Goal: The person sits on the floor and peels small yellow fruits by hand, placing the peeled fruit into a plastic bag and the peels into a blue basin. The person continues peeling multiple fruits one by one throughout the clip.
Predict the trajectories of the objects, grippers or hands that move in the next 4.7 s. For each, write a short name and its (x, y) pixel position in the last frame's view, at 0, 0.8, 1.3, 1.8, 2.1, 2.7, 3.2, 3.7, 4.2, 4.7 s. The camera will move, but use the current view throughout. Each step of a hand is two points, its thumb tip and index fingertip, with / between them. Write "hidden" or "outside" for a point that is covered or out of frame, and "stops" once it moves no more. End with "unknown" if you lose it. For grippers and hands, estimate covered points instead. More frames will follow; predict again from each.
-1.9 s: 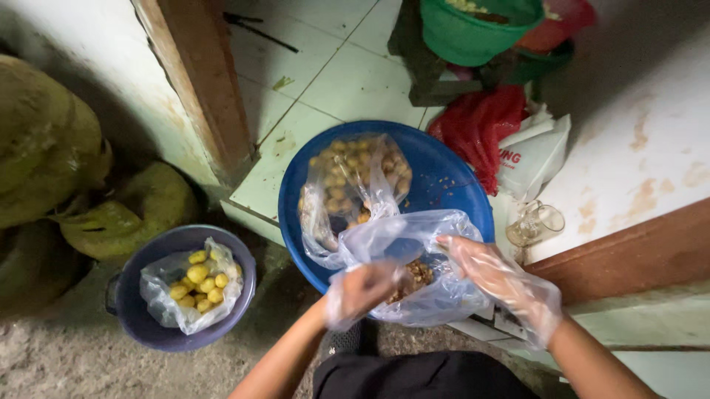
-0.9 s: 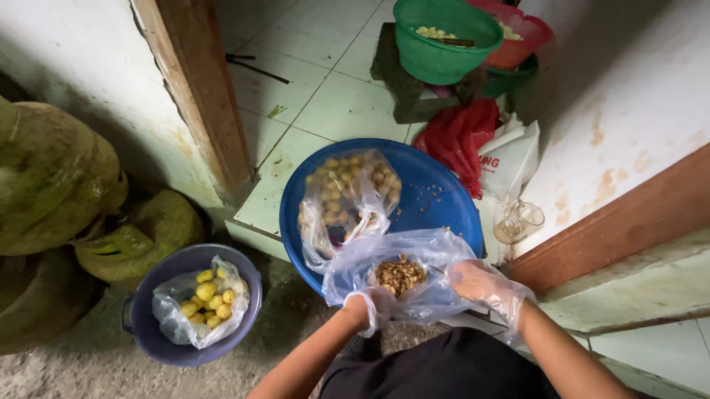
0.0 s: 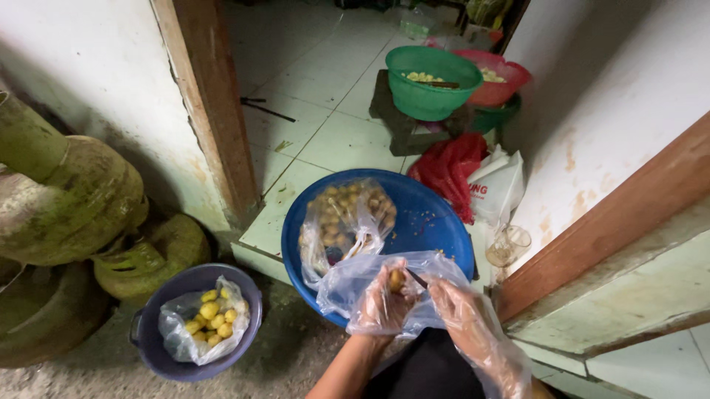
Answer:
small yellow potato: (396, 279) (406, 274) (397, 276) (378, 275) (370, 273) (372, 272) (384, 276) (377, 266) (372, 267) (378, 271)
small paring knife: (419, 280) (417, 286) (405, 289) (387, 286) (377, 286) (381, 273) (390, 273) (380, 276) (378, 279) (385, 274)
left hand: (384, 264)/(402, 268) (384, 267)/(406, 267) (375, 271)/(396, 273) (357, 273)/(377, 272) (348, 270)/(368, 269) (352, 267)/(371, 268) (363, 266)/(381, 271) (356, 256)/(377, 263) (349, 262)/(374, 270) (360, 266)/(380, 270)
right hand: (437, 288)/(435, 286) (426, 299)/(424, 291) (420, 304)/(413, 292) (402, 304)/(394, 293) (389, 301)/(381, 289) (389, 282)/(382, 272) (398, 283)/(392, 274) (393, 291)/(385, 278) (390, 292)/(385, 285) (394, 286)/(387, 275)

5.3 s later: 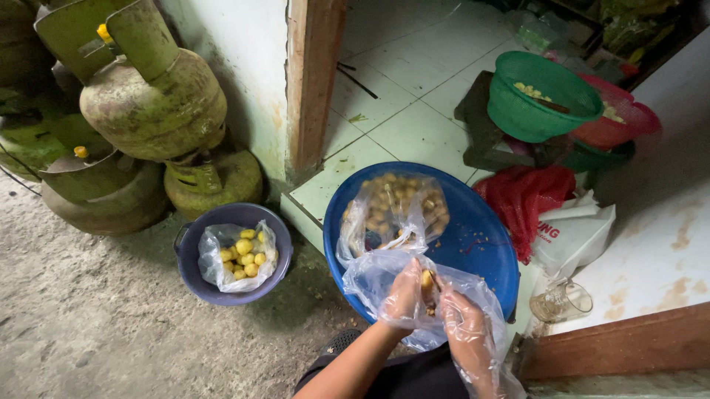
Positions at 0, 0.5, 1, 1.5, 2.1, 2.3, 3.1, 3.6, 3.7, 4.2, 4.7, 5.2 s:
left hand: (413, 260)/(430, 273) (408, 273)/(423, 273) (416, 275)/(420, 274) (424, 275)/(433, 273) (413, 272)/(426, 275) (415, 274)/(425, 275) (424, 280)/(427, 275) (415, 276)/(425, 279) (418, 276)/(427, 280) (426, 281)/(433, 285) (422, 270)/(439, 283) (425, 269)/(443, 275)
right hand: (444, 303)/(440, 289) (433, 307)/(430, 291) (432, 305)/(428, 292) (449, 297)/(445, 279) (436, 307)/(432, 295) (437, 308)/(432, 296) (442, 302)/(439, 284) (438, 307)/(436, 289) (440, 305)/(437, 287) (445, 296)/(442, 279) (455, 298)/(450, 282) (460, 303)/(460, 278)

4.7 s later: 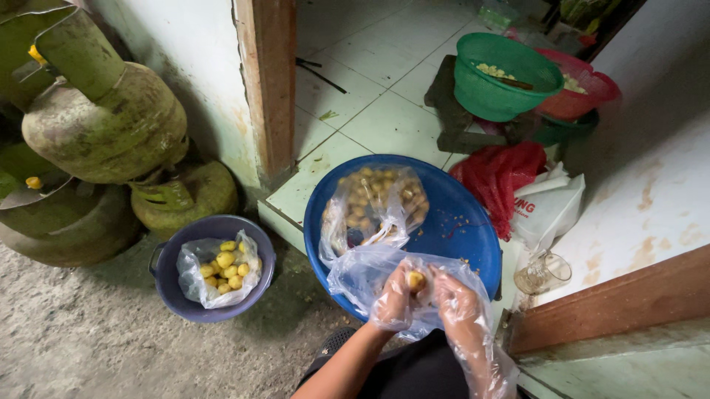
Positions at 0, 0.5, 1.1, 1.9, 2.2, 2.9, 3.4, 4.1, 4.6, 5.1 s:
small yellow potato: (415, 279) (415, 272) (411, 263) (414, 261) (413, 264) (417, 268) (419, 272) (419, 274) (412, 265) (413, 270)
left hand: (403, 261)/(421, 272) (405, 261)/(423, 264) (404, 259)/(420, 261) (410, 262)/(418, 267) (409, 264)/(418, 267) (407, 266)/(423, 270) (407, 265)/(426, 265) (404, 273)/(421, 268) (399, 269)/(411, 261) (406, 275)/(410, 264)

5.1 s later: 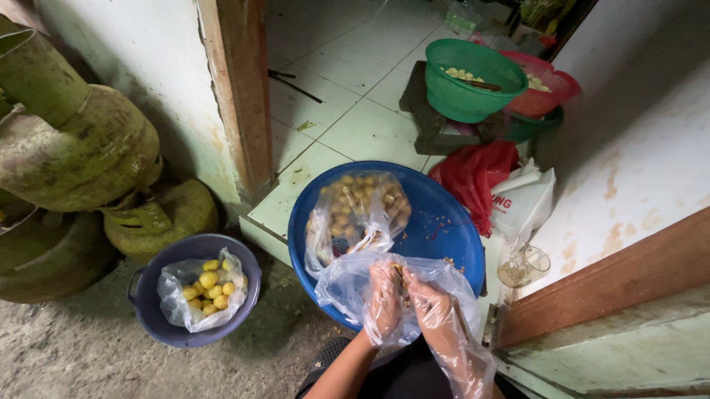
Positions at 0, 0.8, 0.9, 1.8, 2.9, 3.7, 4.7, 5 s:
small yellow potato: (397, 272) (395, 276) (393, 275) (379, 273) (393, 272) (400, 274) (399, 273) (409, 284)
small paring knife: (403, 279) (403, 278) (401, 278) (410, 272) (417, 274) (410, 275) (403, 278) (417, 271)
left hand: (390, 277)/(394, 267) (376, 267)/(399, 271) (377, 269)/(397, 273) (366, 263)/(381, 265) (386, 272)/(395, 269) (389, 274)/(402, 264) (398, 281)/(401, 270) (408, 288)/(413, 282)
right hand: (413, 291)/(406, 272) (415, 291)/(409, 274) (413, 294)/(406, 278) (425, 291)/(416, 275) (430, 294)/(424, 276) (423, 290)/(418, 275) (415, 295)/(408, 278) (424, 287)/(419, 272)

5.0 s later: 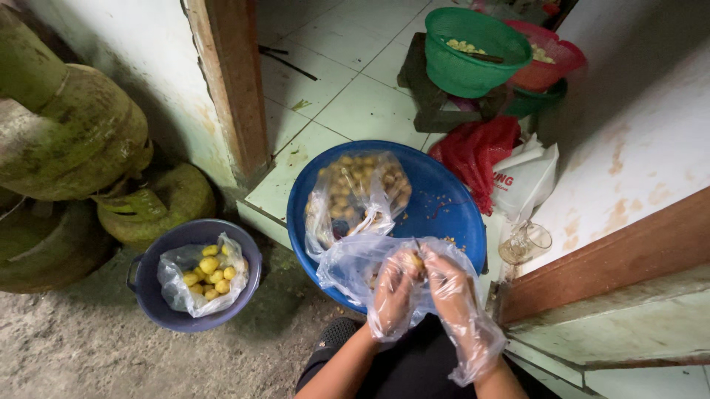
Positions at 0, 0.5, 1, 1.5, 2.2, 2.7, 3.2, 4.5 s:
small yellow potato: (412, 264) (398, 252) (401, 251) (405, 253) (396, 249) (396, 251) (406, 253) (407, 258)
small paring knife: (419, 250) (407, 259) (407, 260) (417, 249) (403, 259) (405, 257) hidden hidden
left hand: (411, 268)/(415, 262) (398, 261)/(397, 238) (401, 262)/(404, 246) (406, 266)/(404, 242) (393, 257)/(394, 242) (397, 259)/(397, 244) (401, 264)/(403, 247) (397, 256)/(410, 249)
right hand: (427, 266)/(422, 251) (416, 278)/(413, 266) (418, 278)/(413, 260) (426, 268)/(421, 254) (414, 276)/(410, 259) (415, 273)/(412, 254) (425, 266)/(421, 251) (420, 266)/(412, 249)

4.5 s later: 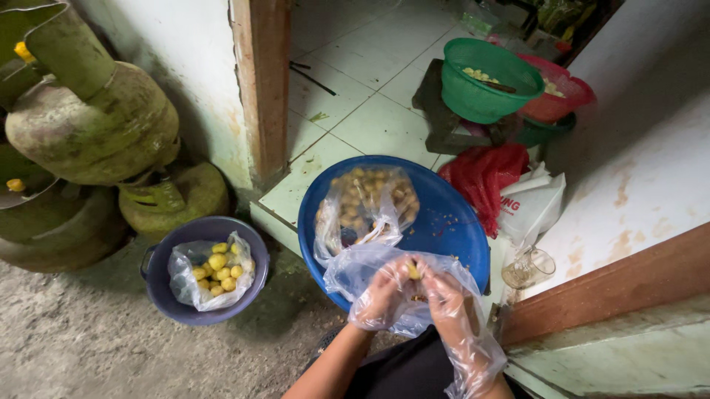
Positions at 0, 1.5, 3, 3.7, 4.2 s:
clear plastic bag with peels: (397, 286) (379, 278) (422, 295) (410, 293) (407, 249)
small yellow potato: (413, 270) (305, 280) hidden hidden hidden
left hand: (403, 268)/(417, 262) (314, 281)/(313, 283) (344, 284)/(342, 255) (343, 273)/(342, 266) (333, 235)/(329, 221)
right hand: (426, 279)/(419, 262) (409, 266)/(402, 257) (468, 264)/(477, 249) (463, 266)/(454, 243) (480, 209)/(495, 175)

